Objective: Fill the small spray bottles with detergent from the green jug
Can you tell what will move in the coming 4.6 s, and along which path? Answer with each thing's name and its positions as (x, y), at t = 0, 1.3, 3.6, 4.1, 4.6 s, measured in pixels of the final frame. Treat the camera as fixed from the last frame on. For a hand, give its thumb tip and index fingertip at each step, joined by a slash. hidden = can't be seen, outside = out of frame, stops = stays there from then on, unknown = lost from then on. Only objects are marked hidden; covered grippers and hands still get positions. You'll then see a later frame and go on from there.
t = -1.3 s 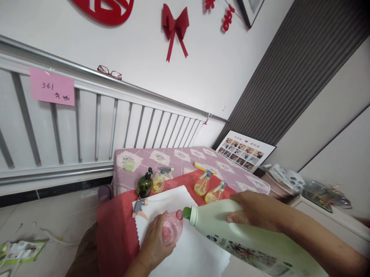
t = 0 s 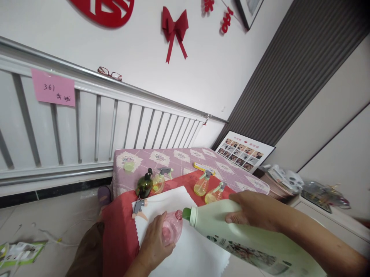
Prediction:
green detergent jug: (249, 237) (249, 238) (202, 201) stops
grey and pink spray head: (139, 207) (139, 207) (138, 206) (131, 194) (219, 195)
right hand: (230, 216)/(235, 215) (228, 216)/(235, 215) (135, 207)/(139, 203) (140, 197)/(137, 194) (208, 195)/(211, 192)

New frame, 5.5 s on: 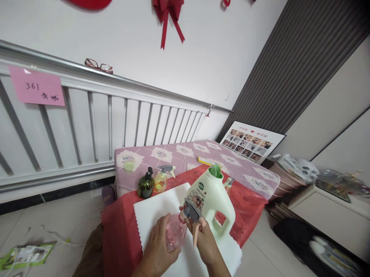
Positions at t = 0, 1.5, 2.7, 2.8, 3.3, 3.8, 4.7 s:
grey and pink spray head: (193, 212) (183, 215) (183, 212) (181, 211) (180, 212) (180, 213) (183, 215)
left hand: (173, 249)/(167, 215) (174, 246)/(170, 216) (175, 244)/(171, 215) (175, 242)/(172, 214) (171, 244)/(168, 215) (174, 233)/(172, 216) (184, 223)/(176, 211)
right hand: (183, 218)/(181, 208) (177, 217)/(182, 215) (181, 220)/(180, 226) (179, 221)/(179, 225) (178, 219)/(177, 222) (178, 221)/(177, 221) (188, 229)/(182, 217)

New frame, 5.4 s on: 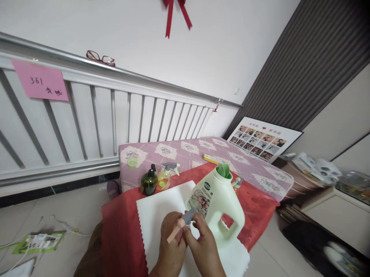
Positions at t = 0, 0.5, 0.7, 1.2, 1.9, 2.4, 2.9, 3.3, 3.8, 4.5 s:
left hand: (184, 224)/(186, 219) (185, 231)/(181, 214) (184, 232)/(181, 214) (181, 234)/(181, 215) (180, 228)/(180, 216) (184, 225)/(185, 222) (181, 227)/(182, 219) stops
right hand: (184, 223)/(183, 221) (183, 226)/(179, 213) (183, 227)/(178, 218) (185, 228)/(183, 228) (181, 222)/(183, 218) (180, 221)/(184, 218) (182, 223)/(179, 220) (179, 221)/(180, 217) (184, 224)/(180, 212) (181, 222)/(183, 211)

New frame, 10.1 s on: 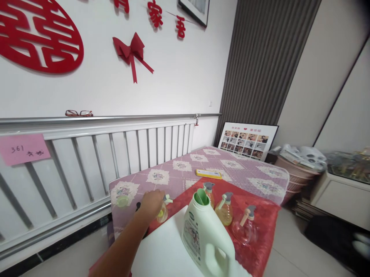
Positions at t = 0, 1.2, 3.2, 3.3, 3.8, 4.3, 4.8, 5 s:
yellow-green spray bottle: (161, 213) outside outside outside outside outside stops
grey and green spray head: (166, 199) (164, 256) (168, 267) (167, 268) (168, 270) stops
left hand: (162, 200)/(162, 199) outside/(150, 256) outside/(159, 270) outside/(159, 270) outside/(160, 267) outside/(160, 267) stops

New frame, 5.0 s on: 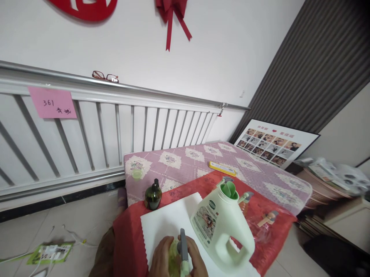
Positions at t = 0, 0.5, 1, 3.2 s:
grey and green spray head: (183, 248) (184, 247) (183, 244) (148, 225)
left hand: (172, 256)/(171, 239) (172, 258)/(170, 239) (174, 259)/(168, 238) outside/(167, 238)
right hand: (177, 255)/(179, 239) (178, 256)/(179, 239) (179, 251)/(177, 243) (238, 247)/(237, 242)

